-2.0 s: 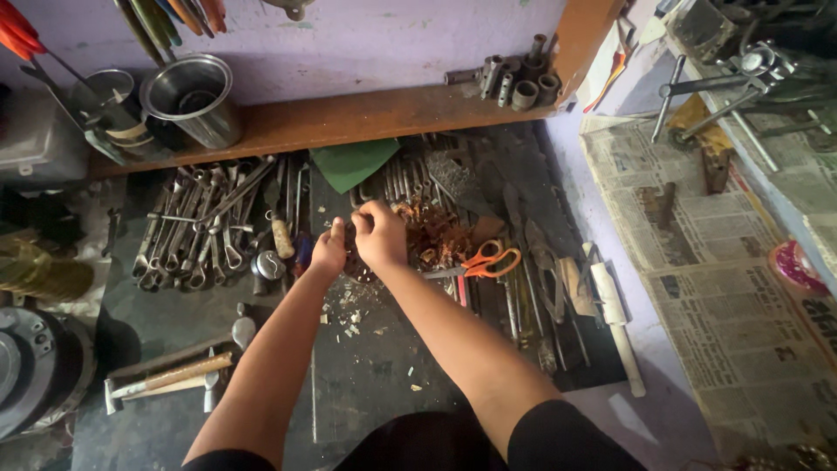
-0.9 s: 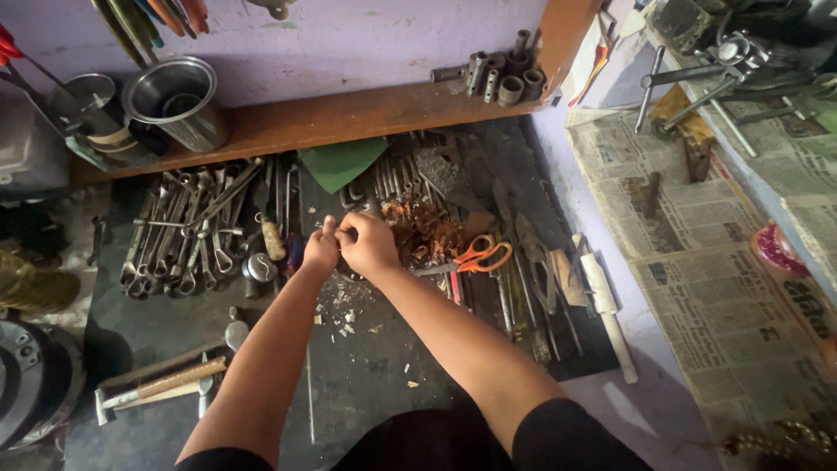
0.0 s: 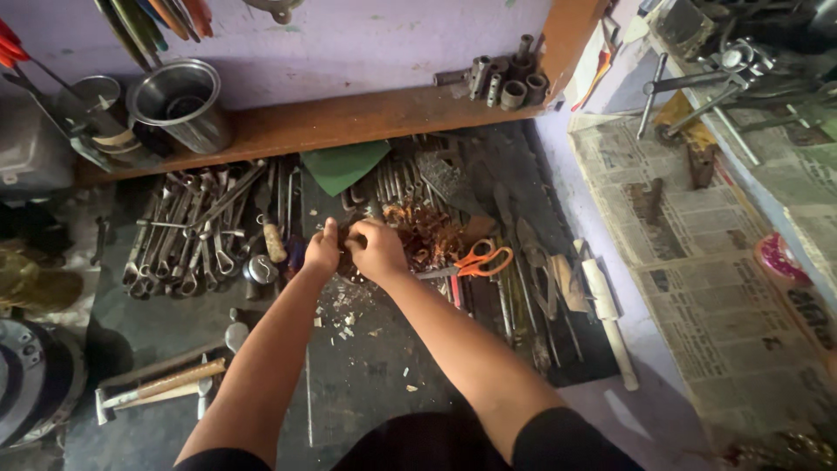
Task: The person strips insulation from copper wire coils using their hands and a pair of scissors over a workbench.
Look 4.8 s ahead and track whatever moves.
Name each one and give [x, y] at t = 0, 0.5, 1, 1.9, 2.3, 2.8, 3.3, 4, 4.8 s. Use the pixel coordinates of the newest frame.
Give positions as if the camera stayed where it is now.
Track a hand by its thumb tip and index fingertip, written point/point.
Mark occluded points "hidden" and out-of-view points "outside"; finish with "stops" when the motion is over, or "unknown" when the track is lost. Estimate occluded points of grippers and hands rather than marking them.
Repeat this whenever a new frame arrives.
round slotted motor stator with copper windings: [347, 253] [348, 254] [349, 253] [356, 268] [354, 262] [358, 256] [354, 259] [362, 258] [361, 258]
left hand: [331, 220]/[334, 234] [333, 220]/[339, 235] [333, 220]/[340, 236] [347, 243]/[355, 218] [346, 233]/[347, 229] [346, 235]/[341, 228] [353, 223]/[349, 220] stops
right hand: [349, 244]/[354, 238] [351, 235]/[355, 232] [351, 235]/[356, 231] [350, 242]/[351, 233] [351, 253]/[360, 222] [369, 256]/[371, 236] [361, 258]/[362, 251] [427, 274]/[421, 253] [418, 245]/[422, 241]

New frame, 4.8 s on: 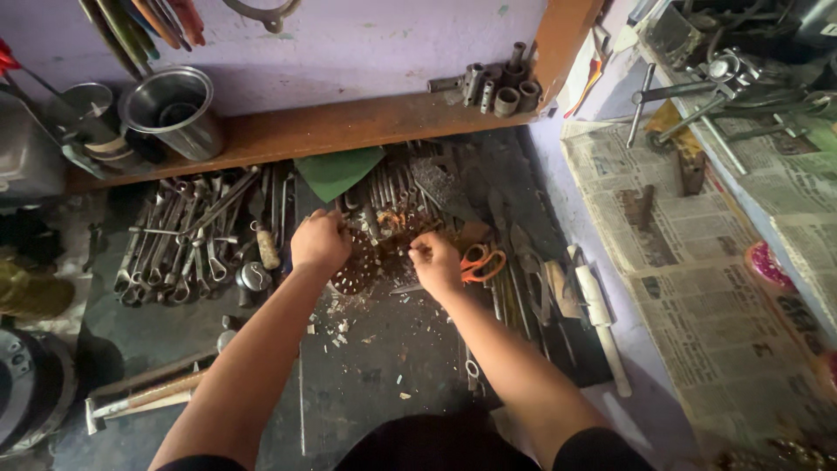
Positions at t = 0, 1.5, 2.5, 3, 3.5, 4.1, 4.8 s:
left hand: [342, 231]/[339, 226] [349, 234]/[342, 224] [340, 246]/[342, 237] [336, 241]/[345, 232] [339, 211]/[348, 221] [345, 234]/[356, 231] [341, 230]/[354, 229]
right hand: [410, 250]/[415, 245] outside [342, 270]/[334, 216] [348, 255]/[345, 230] [352, 258]/[351, 251] [362, 259]/[361, 254] [347, 258]/[359, 262]

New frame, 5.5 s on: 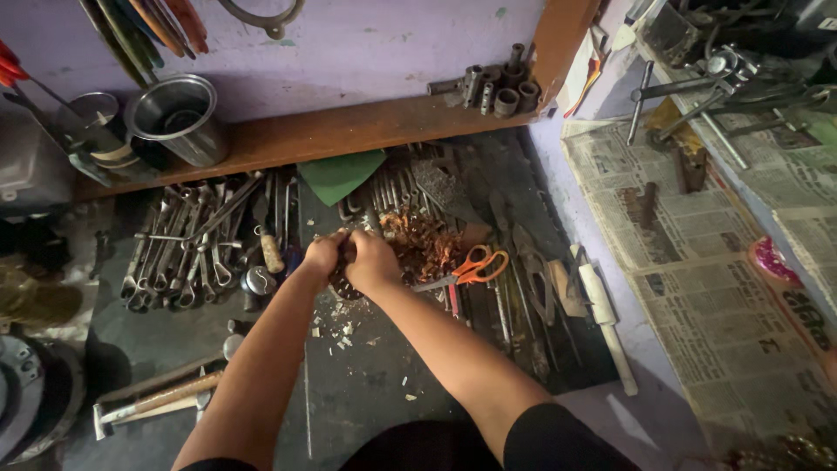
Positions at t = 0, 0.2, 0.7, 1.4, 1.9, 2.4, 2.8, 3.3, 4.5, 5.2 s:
right hand: [355, 262]/[352, 240] [347, 267]/[347, 249] [351, 266]/[348, 249] [351, 265]/[346, 246] [362, 272]/[356, 244] [350, 263]/[349, 245] [346, 261]/[349, 248] [346, 259]/[347, 243] [353, 243]/[358, 236] [347, 255]/[349, 245]

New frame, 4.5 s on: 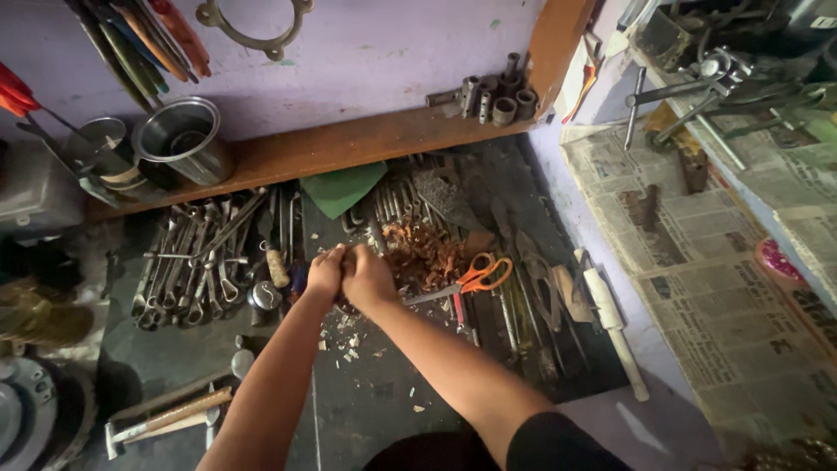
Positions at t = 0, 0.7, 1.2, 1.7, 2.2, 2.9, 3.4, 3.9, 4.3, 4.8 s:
right hand: [351, 261]/[356, 253] [345, 273]/[348, 263] [345, 272]/[345, 263] [346, 280]/[346, 272] [344, 281]/[347, 279] [353, 296]/[352, 292] [407, 261]/[410, 259] [360, 265]/[352, 260] [370, 288]/[366, 280] [372, 291]/[365, 286]

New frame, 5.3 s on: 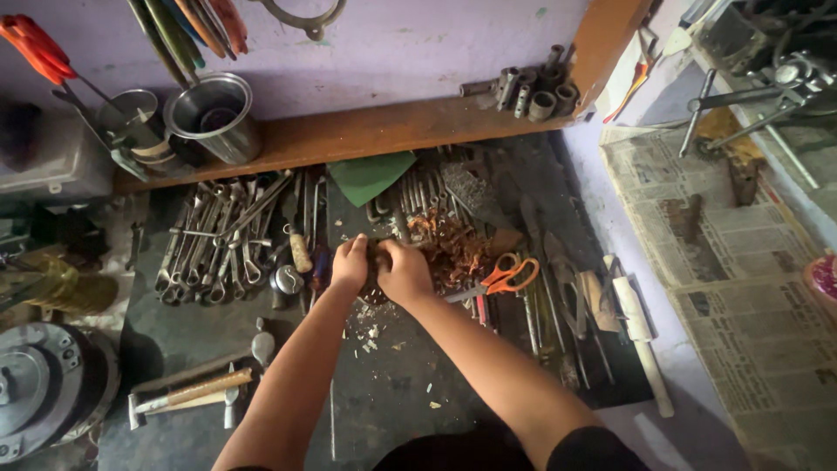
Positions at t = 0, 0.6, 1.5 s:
right hand: [382, 259]/[381, 249] [378, 275]/[382, 264] [387, 277]/[392, 267]

